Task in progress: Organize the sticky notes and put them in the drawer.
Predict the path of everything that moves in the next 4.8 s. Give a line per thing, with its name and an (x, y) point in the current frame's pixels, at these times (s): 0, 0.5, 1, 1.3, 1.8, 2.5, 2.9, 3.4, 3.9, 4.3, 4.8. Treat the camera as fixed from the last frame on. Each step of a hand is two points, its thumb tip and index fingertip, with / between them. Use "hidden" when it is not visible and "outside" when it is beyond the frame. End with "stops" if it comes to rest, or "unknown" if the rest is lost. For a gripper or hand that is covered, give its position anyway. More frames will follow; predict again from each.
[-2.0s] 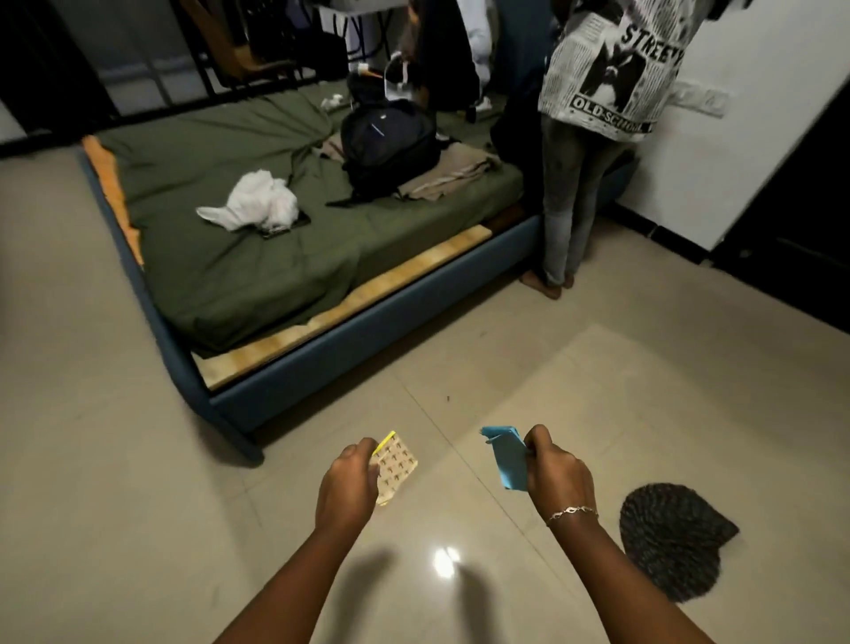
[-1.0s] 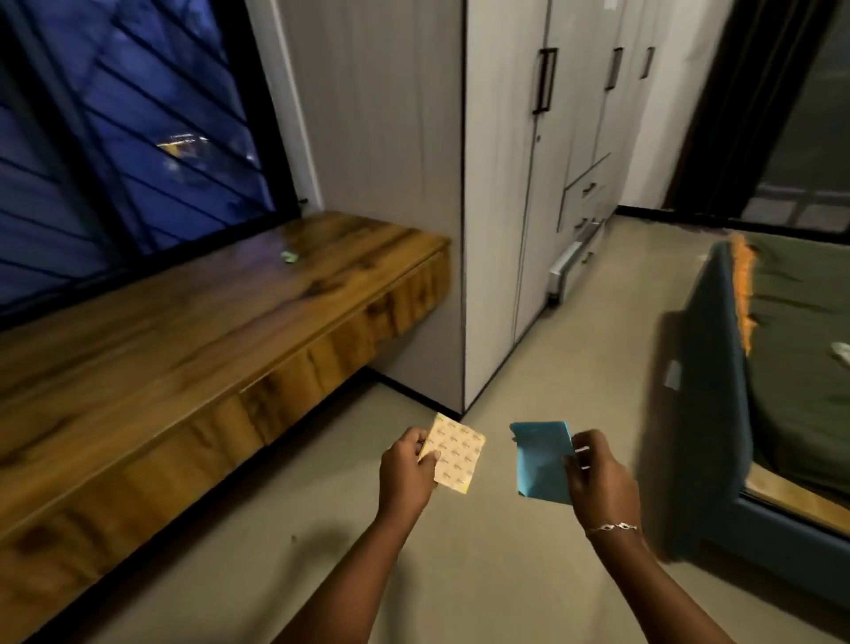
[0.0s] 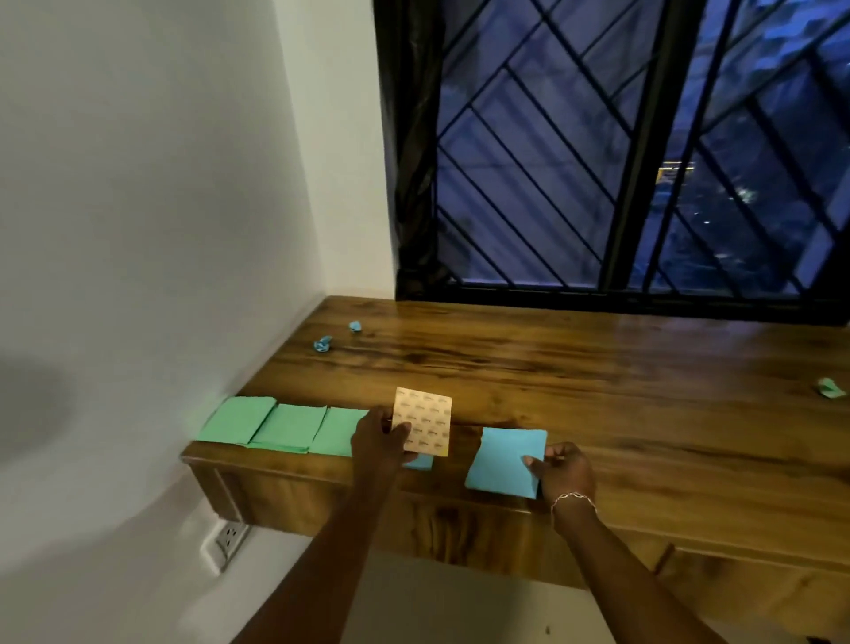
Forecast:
yellow sticky note pad with patterned backing: (422, 422) (409, 428) (486, 436) (542, 458) (542, 470) (534, 468) (540, 458) (540, 467) stops
blue sticky note stack: (507, 462) (486, 441) (499, 431) (499, 431) (499, 431) (468, 440) (467, 454) stops
wooden drawer: (445, 531) (445, 531) (445, 531) (445, 531) (445, 531) (445, 531) (445, 531) (445, 531) (445, 531) (430, 541) (432, 558)
left hand: (404, 427)/(396, 418) (394, 430)/(388, 428) (476, 436)/(465, 427) (526, 451)/(513, 436) (522, 455)/(508, 430) (508, 458)/(492, 426) (457, 495)/(446, 476) (367, 553)/(370, 563) (333, 533)/(367, 554) (317, 528)/(358, 547) (313, 537)/(354, 541)
right hand: (523, 459)/(543, 459) (484, 445)/(498, 439) (516, 414)/(517, 416) (563, 444)/(565, 437) (558, 451)/(559, 441) (548, 479)/(550, 448) (505, 482)/(509, 470) (487, 566)/(477, 560) (521, 588)/(522, 578) (526, 574)/(534, 554) (528, 597)/(537, 573)

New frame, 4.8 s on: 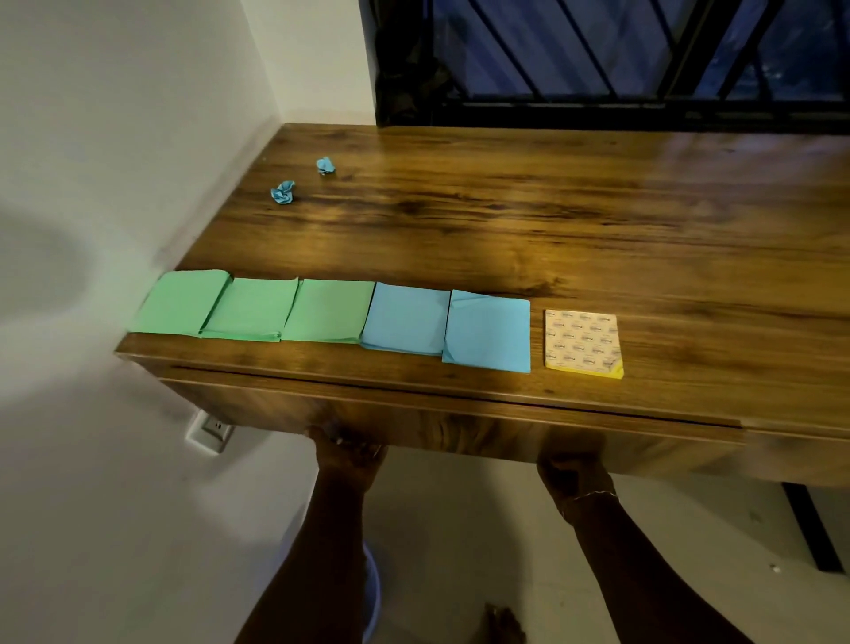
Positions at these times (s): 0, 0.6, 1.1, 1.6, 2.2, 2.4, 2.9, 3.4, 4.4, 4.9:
green sticky note stack: (251, 308) (251, 308) (251, 308) (251, 308) (251, 308) (251, 308) (251, 308) (250, 306) (225, 374) (413, 541)
green sticky note stack: (329, 311) (329, 311) (329, 311) (329, 311) (329, 311) (329, 311) (329, 311) (320, 308) (254, 392) (482, 573)
wooden drawer: (441, 428) (430, 522) (427, 598) (418, 637) (408, 633) stops
left hand: (309, 423)/(356, 419) (286, 511)/(338, 510) (259, 600)/(322, 586) outside/(235, 639) (340, 642)/(268, 541) (311, 551)/(252, 460) (231, 411)/(198, 335) (265, 364)/(254, 300) (228, 384)/(251, 366) (438, 497)/(456, 483)
right hand: (549, 468)/(560, 444) (568, 598)/(570, 556) outside outside outside/(560, 572) (430, 582)/(480, 492) (304, 428)/(328, 359) (289, 372)/(300, 296) (295, 402)/(281, 371) (494, 504)/(476, 497)

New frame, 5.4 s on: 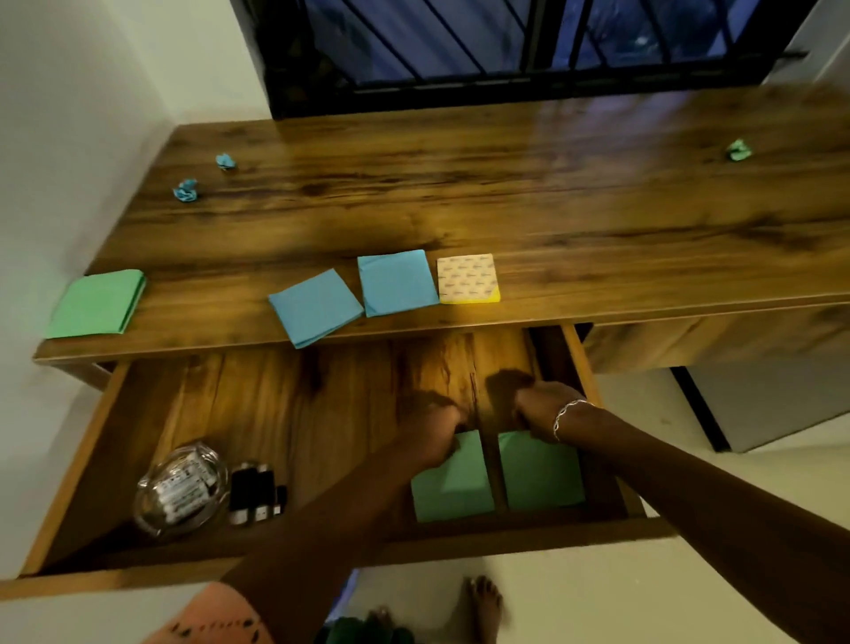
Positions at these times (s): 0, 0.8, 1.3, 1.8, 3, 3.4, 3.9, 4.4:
blue sticky note stack: (397, 281) (397, 281) (395, 276) (387, 305) (547, 446) (542, 470) (528, 471) (528, 471)
blue sticky note stack: (316, 307) (316, 307) (311, 295) (307, 318) (449, 480) (457, 480) (441, 476) (441, 476)
green sticky note stack: (452, 478) (471, 476) stops
left hand: (455, 437)/(465, 420) (437, 441)/(436, 414) (335, 323)/(330, 280) (316, 375)/(327, 336) (434, 437)/(447, 421) (446, 437)/(447, 417) (413, 429)/(408, 388) (191, 353)/(156, 311)
right hand: (525, 419)/(517, 411) (504, 402)/(494, 401) (369, 327)/(375, 270) (398, 362)/(376, 340) (517, 414)/(498, 407) (512, 439)/(501, 414) (482, 404)/(473, 391) (406, 334)/(403, 327)

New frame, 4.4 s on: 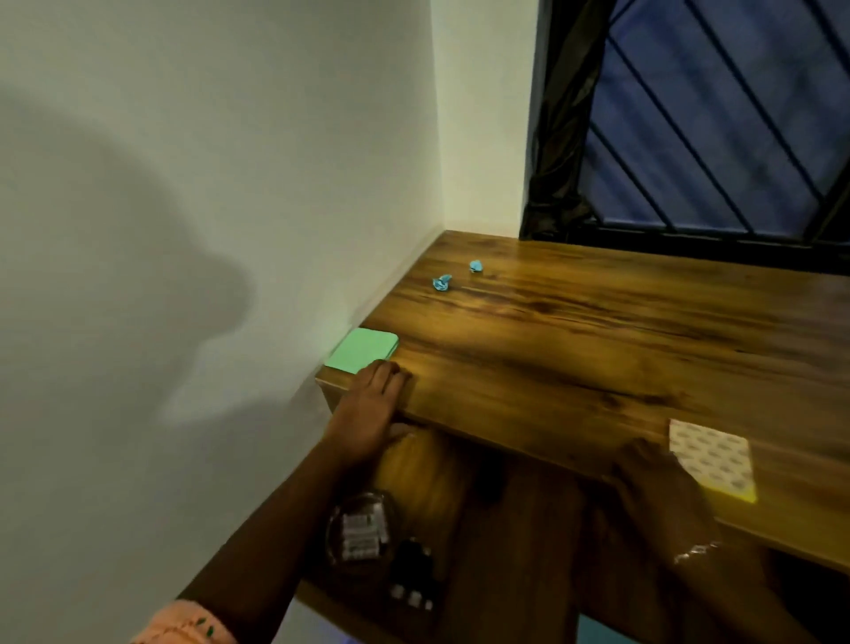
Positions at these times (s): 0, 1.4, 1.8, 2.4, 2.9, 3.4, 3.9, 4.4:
yellow sticky note pad with patterned backing: (713, 459) (713, 495) outside outside outside outside stops
green sticky note stack: (361, 349) (555, 475) outside outside outside outside stops
wooden drawer: (505, 611) (505, 611) (505, 611) (505, 611) (505, 611) outside outside (519, 637)
left hand: (429, 428)/(406, 378) (555, 498)/(568, 465) (648, 621)/(673, 603) outside/(648, 630) outside/(626, 578) outside/(508, 606) outside/(478, 616) (520, 592)/(502, 527)
right hand: (620, 491)/(619, 482) (717, 547)/(682, 498) outside/(734, 627) outside outside outside outside/(539, 634) (536, 597)/(563, 530)

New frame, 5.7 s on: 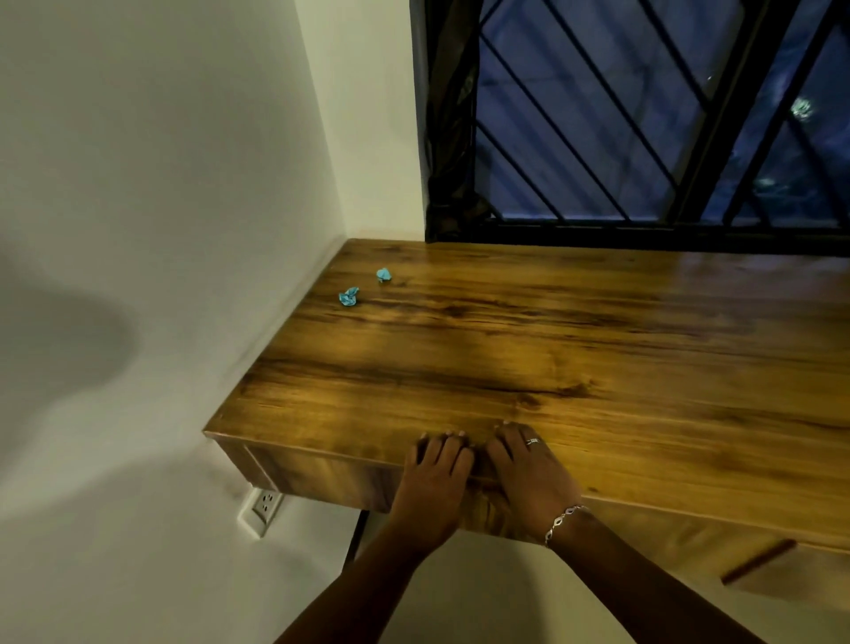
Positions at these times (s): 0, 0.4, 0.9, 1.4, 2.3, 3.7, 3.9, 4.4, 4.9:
larger crumpled blue paper ball: (348, 296) (348, 296) (348, 296) (345, 318) (339, 371) hidden hidden hidden hidden
smaller crumpled blue paper ball: (384, 275) (384, 275) (384, 275) (382, 296) (377, 347) hidden hidden hidden hidden
left hand: (474, 488)/(470, 459) (432, 449)/(437, 433) (364, 308)/(364, 282) (360, 314)/(359, 301) (332, 380)/(341, 367) outside/(231, 633) (269, 605)/(267, 578) (530, 477)/(489, 450) outside/(842, 427)
right hand: (490, 533)/(484, 467) (443, 467)/(454, 430) (390, 312)/(388, 298) (381, 282)/(371, 264) (373, 354)/(363, 345) (314, 613)/(301, 583) (332, 590)/(323, 554) (558, 490)/(542, 464) outside

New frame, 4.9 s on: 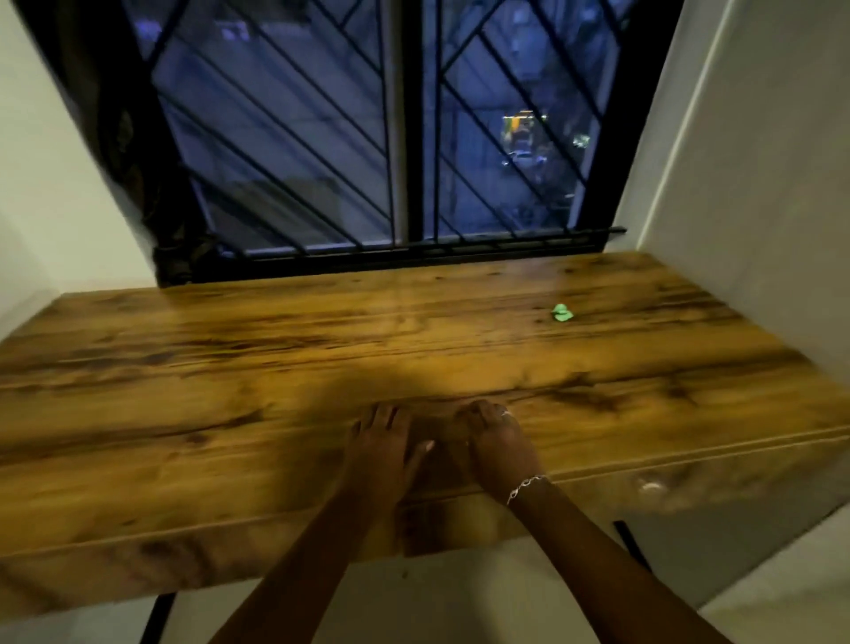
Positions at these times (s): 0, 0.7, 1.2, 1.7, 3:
crumpled green paper ball: (562, 313) (562, 313) hidden hidden outside
left hand: (444, 428)/(423, 400) (569, 348)/(558, 318) (527, 358)/(505, 332) (506, 361)/(487, 334) outside
right hand: (472, 469)/(468, 449) (599, 358)/(586, 335) unknown

